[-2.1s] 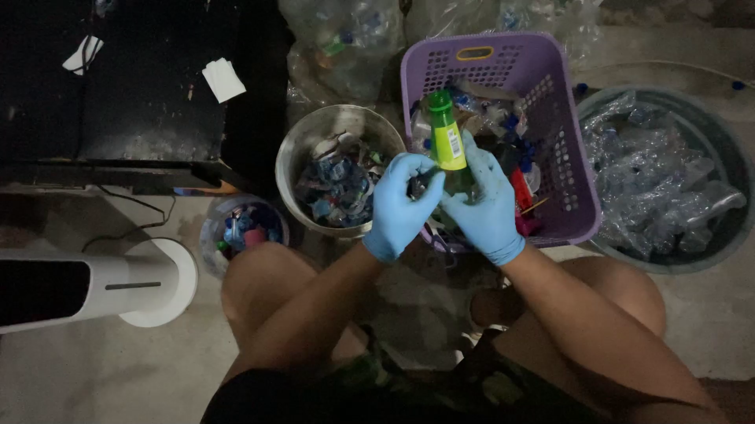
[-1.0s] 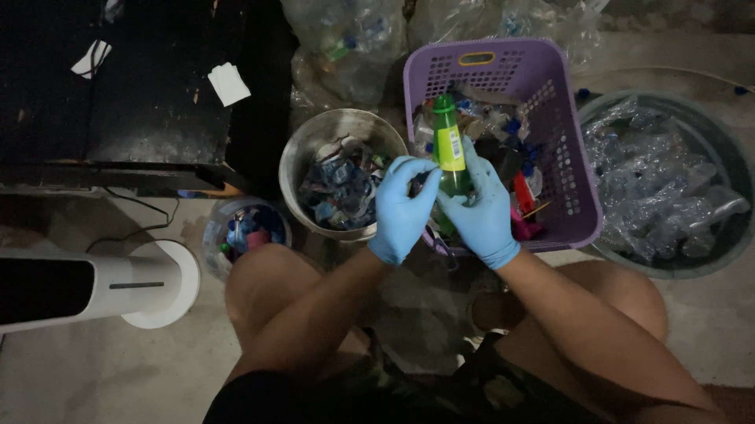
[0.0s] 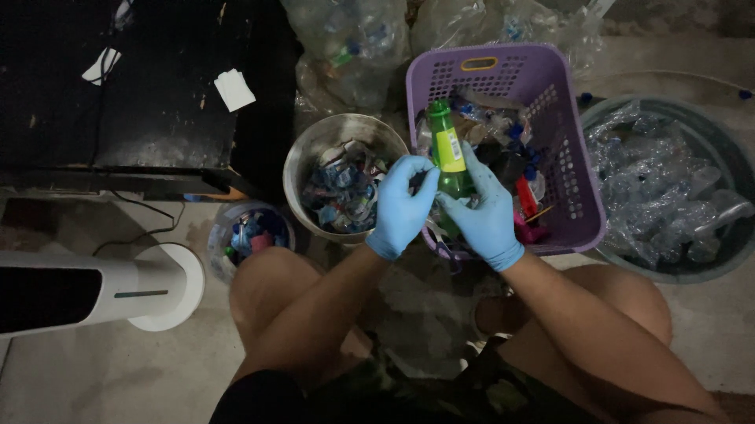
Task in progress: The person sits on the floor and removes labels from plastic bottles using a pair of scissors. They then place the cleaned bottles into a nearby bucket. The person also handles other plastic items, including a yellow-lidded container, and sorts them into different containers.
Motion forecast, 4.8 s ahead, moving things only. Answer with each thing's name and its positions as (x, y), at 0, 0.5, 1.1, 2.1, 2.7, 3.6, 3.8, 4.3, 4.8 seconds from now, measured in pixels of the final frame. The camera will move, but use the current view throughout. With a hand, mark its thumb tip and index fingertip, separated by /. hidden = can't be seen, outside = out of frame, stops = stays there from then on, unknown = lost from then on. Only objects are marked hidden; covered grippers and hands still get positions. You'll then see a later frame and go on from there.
green plastic bottle: (452, 174) (451, 172) (451, 171) (444, 176) (440, 176) (444, 163) (443, 164) (440, 171) (438, 182)
yellow and white label strip: (448, 150) (448, 148) (448, 145) (426, 159) (433, 148) (429, 147) (424, 148) (421, 161) (415, 162)
left hand: (437, 169)/(433, 168) (438, 170)/(432, 164) (437, 165)/(429, 162) (416, 161)/(415, 162) (433, 163)/(422, 162) (410, 148)/(394, 152) (427, 162)/(415, 162) (421, 162)/(420, 176) (409, 159)/(404, 162)
right hand: (436, 194)/(465, 143) (439, 193)/(463, 147) (438, 189)/(454, 148) (432, 203)/(438, 155) (432, 207)/(448, 149) (430, 196)/(461, 142) (435, 201)/(468, 141) (429, 211)/(444, 145) (431, 221)/(430, 181)

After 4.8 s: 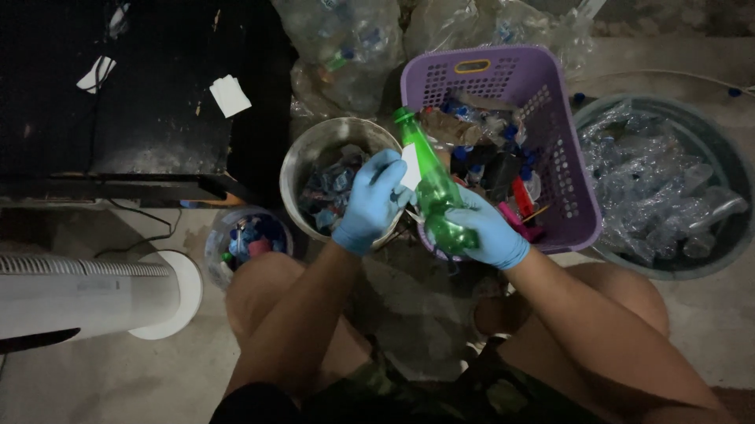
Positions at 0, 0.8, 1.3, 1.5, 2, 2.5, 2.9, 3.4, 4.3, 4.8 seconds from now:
green plastic bottle: (434, 185) (428, 167) (434, 186) (433, 187) (437, 171) (436, 178) (447, 192) (457, 183) (440, 185) (440, 190)
yellow and white label strip: (410, 166) (406, 152) (417, 163) (414, 160) (415, 155) (423, 186) (427, 175) (435, 165) (418, 174) (422, 171)
left hand: (405, 163)/(399, 166) (411, 158)/(408, 164) (415, 162)/(416, 176) (404, 156)/(401, 174) (401, 152)/(395, 152) (429, 165)/(421, 165) (422, 168)/(418, 168) (415, 164)/(415, 158) (424, 165)/(415, 164) (428, 167)/(417, 162)
right hand: (427, 224)/(426, 184) (432, 196)/(459, 140) (424, 217)/(425, 170) (427, 215)/(425, 188) (419, 204)/(445, 145) (422, 205)/(451, 145) (433, 200)/(441, 164) (434, 196)/(450, 154) (421, 209)/(436, 160) (432, 191)/(428, 172)

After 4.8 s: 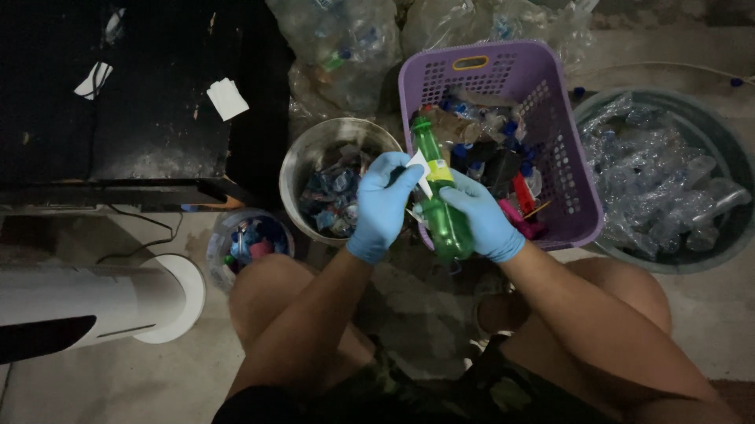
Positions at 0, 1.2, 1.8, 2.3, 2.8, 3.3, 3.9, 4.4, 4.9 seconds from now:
green plastic bottle: (439, 190) (459, 174) (447, 168) (444, 169) (440, 171) (437, 173) (438, 171) (435, 176) (445, 168)
left hand: (426, 167)/(415, 162) (422, 156)/(419, 142) (430, 165)/(425, 148) (433, 173)/(429, 167) (431, 176)/(424, 169) (425, 178)/(421, 170) (431, 178)/(424, 171) (424, 182)/(420, 177) (431, 173)/(428, 169)
right hand: (431, 190)/(426, 171) (436, 189)/(462, 151) (434, 198)/(453, 142) (435, 208)/(460, 143) (438, 210)/(455, 145) (436, 212)/(450, 151) (437, 210)/(453, 149) (435, 215)/(450, 154) (440, 202)/(461, 142)

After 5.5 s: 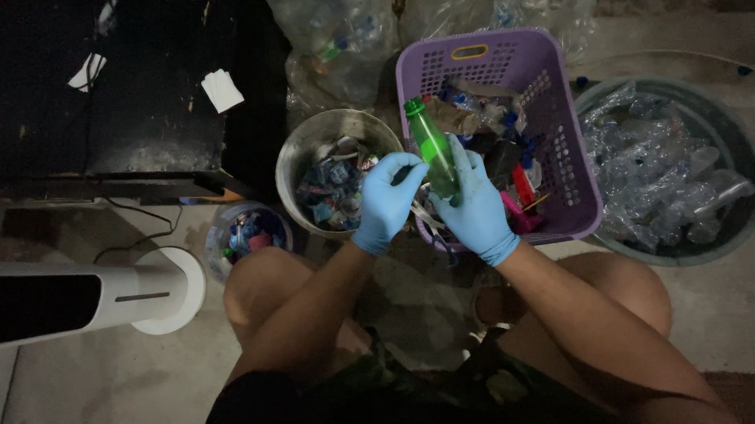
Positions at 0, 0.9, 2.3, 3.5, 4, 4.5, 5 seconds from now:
green plastic bottle: (436, 161) (435, 162) (437, 163) (441, 170) (417, 155) (388, 147) (389, 147)
left hand: (425, 166)/(421, 161) (423, 169)/(420, 161) (426, 168)/(422, 162) (429, 165)/(424, 146) (434, 164)/(416, 145) (402, 153)/(401, 134) (383, 166)/(403, 120)
right hand: (433, 200)/(452, 136) (435, 198)/(451, 136) (433, 200)/(451, 137) (432, 203)/(438, 148) (424, 226)/(453, 135) (434, 253)/(442, 213) (437, 237)/(445, 224)

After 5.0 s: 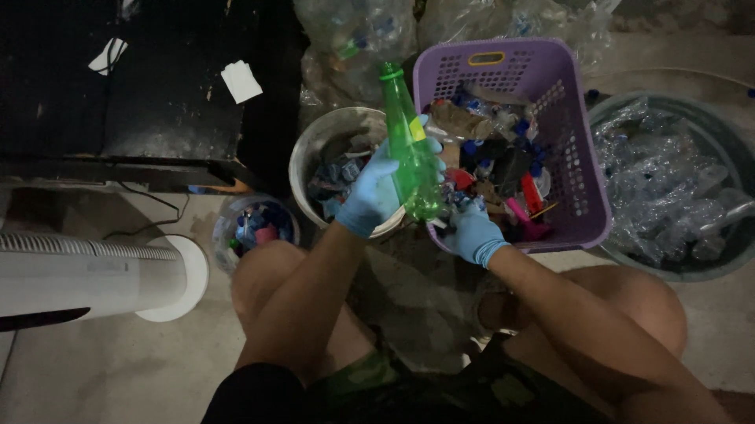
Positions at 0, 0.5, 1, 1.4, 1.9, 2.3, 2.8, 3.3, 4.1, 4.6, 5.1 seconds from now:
green plastic bottle: (409, 145) (411, 146) (407, 139) (414, 143) (421, 149) (422, 153) (414, 148) (410, 150) (422, 154) (446, 168) (450, 173)
dark-handled scissors: (446, 219) (452, 211) (458, 204) (460, 206) (463, 210) (457, 214) (451, 205) (445, 224) (461, 241) stops
left hand: (403, 162)/(424, 119) (401, 160)/(425, 125) (423, 151)/(410, 120) (431, 161)/(422, 130) (438, 167)/(433, 138) (435, 164)/(431, 143) (432, 161)/(417, 133) (428, 153)/(419, 127) (432, 157)/(431, 138) (454, 178)/(456, 153) (463, 184)/(466, 160)
right hand: (445, 238)/(453, 226) (444, 212)/(445, 208) (466, 217)/(451, 189) (472, 224)/(451, 195) (469, 220)/(448, 186) (461, 217)/(445, 182) (453, 214)/(443, 179) (447, 239)/(449, 216) (456, 189)/(457, 182) (465, 179)/(466, 176) (467, 180)/(468, 184)

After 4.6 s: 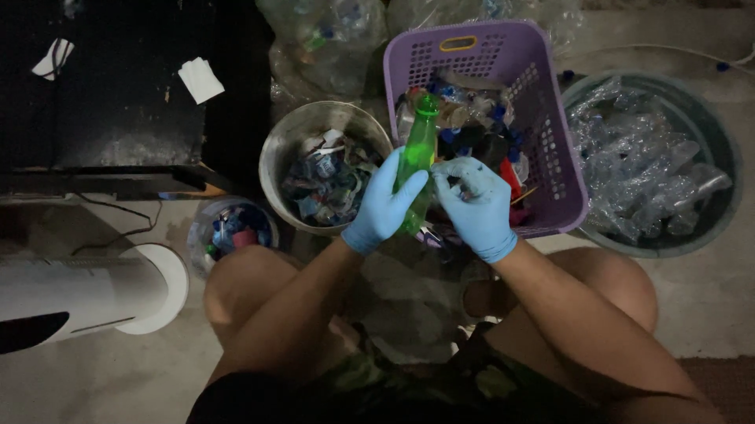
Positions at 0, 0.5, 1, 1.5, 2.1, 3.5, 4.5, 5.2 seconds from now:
green plastic bottle: (416, 163) (419, 167) (425, 169) (419, 169) (424, 170) (426, 175) (426, 161) (414, 160)
left hand: (425, 172)/(425, 146) (433, 178)/(435, 153) (434, 179)/(435, 155) (425, 172)/(423, 147) (435, 182)/(431, 155) (405, 160)/(403, 146) (386, 127)/(395, 112) (385, 149)/(385, 158)
right hand: (435, 173)/(435, 170) (438, 173)/(438, 177) (451, 181)/(443, 178) (444, 176)/(443, 171) (444, 177)/(444, 178) (444, 210)/(420, 187) (423, 192)/(415, 182) (402, 183)/(425, 158)

